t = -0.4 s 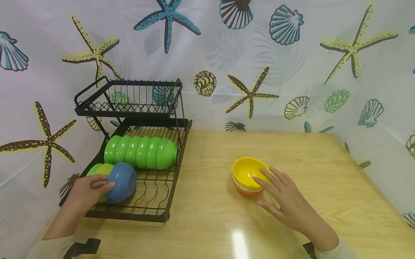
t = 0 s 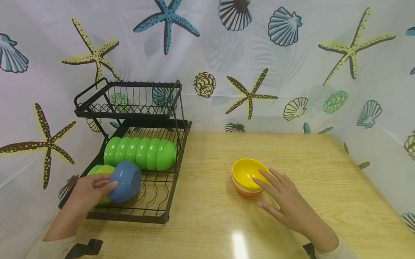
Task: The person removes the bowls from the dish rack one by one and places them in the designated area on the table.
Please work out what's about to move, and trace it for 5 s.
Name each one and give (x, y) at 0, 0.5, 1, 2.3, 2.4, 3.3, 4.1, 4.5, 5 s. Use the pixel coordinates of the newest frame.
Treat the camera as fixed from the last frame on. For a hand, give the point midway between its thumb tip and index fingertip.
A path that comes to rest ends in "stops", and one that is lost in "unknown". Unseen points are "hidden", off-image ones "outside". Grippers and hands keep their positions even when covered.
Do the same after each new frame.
blue bowl: (126, 181) (140, 177) (162, 178) (215, 186) (218, 188) (231, 196) (234, 189) (250, 172) (254, 169)
left hand: (123, 176) (137, 176) (157, 179) (205, 199) (207, 200) (220, 208) (218, 195) (204, 187) (197, 186)
right hand: (254, 189) (253, 188) (250, 188) (247, 190) (245, 191) (245, 212) (247, 204) (256, 187) (260, 182)

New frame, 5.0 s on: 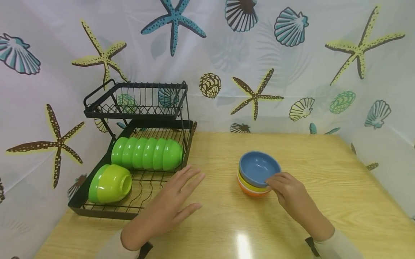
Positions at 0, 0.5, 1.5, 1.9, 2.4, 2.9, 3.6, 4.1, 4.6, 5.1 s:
left hand: (204, 186) (205, 187) (205, 186) (202, 183) (164, 164) (128, 167) (115, 174) stops

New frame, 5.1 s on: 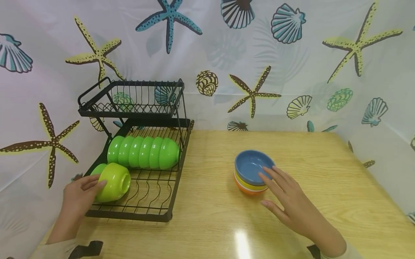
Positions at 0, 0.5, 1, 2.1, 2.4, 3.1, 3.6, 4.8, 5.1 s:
lime yellow-green bowl: (114, 182) (118, 181) (131, 177) (212, 191) (223, 197) (231, 202) (231, 197) (257, 163) (256, 165)
left hand: (109, 175) (112, 173) (128, 169) (207, 193) (217, 201) (226, 212) (226, 209) (180, 180) (179, 181)
right hand: (258, 185) (259, 184) (259, 183) (249, 190) (245, 196) (246, 213) (246, 209) (265, 175) (264, 178)

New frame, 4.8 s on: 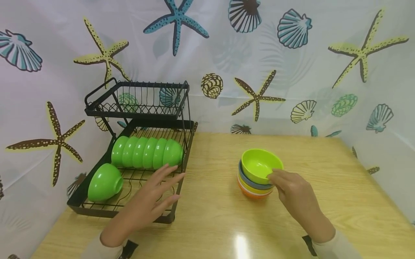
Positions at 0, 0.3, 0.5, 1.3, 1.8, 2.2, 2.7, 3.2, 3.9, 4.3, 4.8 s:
green bowl: (106, 182) (106, 182) (106, 182) (106, 182) (106, 182) (106, 182) (107, 181) (107, 181) (110, 179) (118, 173) (139, 167)
left hand: (184, 181) (184, 183) (184, 184) (184, 183) (164, 176) (132, 165) (105, 168) (105, 175) (105, 172) (113, 166) (134, 165)
right hand: (269, 179) (269, 181) (268, 182) (262, 184) (260, 191) (260, 194) stops

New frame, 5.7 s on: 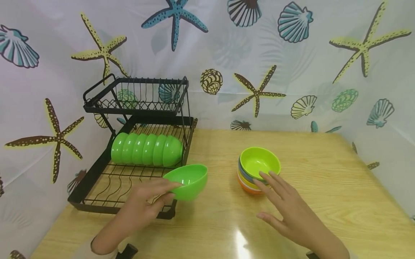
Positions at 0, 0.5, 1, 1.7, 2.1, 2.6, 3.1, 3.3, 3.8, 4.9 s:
green bowl: (186, 182) (210, 189) (226, 195) (232, 195) (234, 191) (258, 163) (265, 159) stops
left hand: (183, 188) (201, 200) (216, 208) (219, 207) (220, 203) (212, 181) (206, 179) (205, 179) (204, 177) (202, 164)
right hand: (254, 194) (249, 198) (245, 208) (247, 210) (249, 206) (266, 182) (268, 173) (267, 174) (264, 176) (265, 178)

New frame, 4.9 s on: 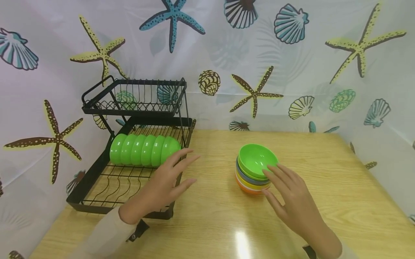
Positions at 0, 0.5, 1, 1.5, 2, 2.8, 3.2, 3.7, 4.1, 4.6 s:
left hand: (199, 165) (187, 146) (177, 141) (168, 143) (168, 146) (164, 146) (162, 146) (158, 144) (155, 144) (154, 143)
right hand: (262, 178) (264, 183) (265, 184) (265, 185) (264, 186) (263, 187) (263, 187) stops

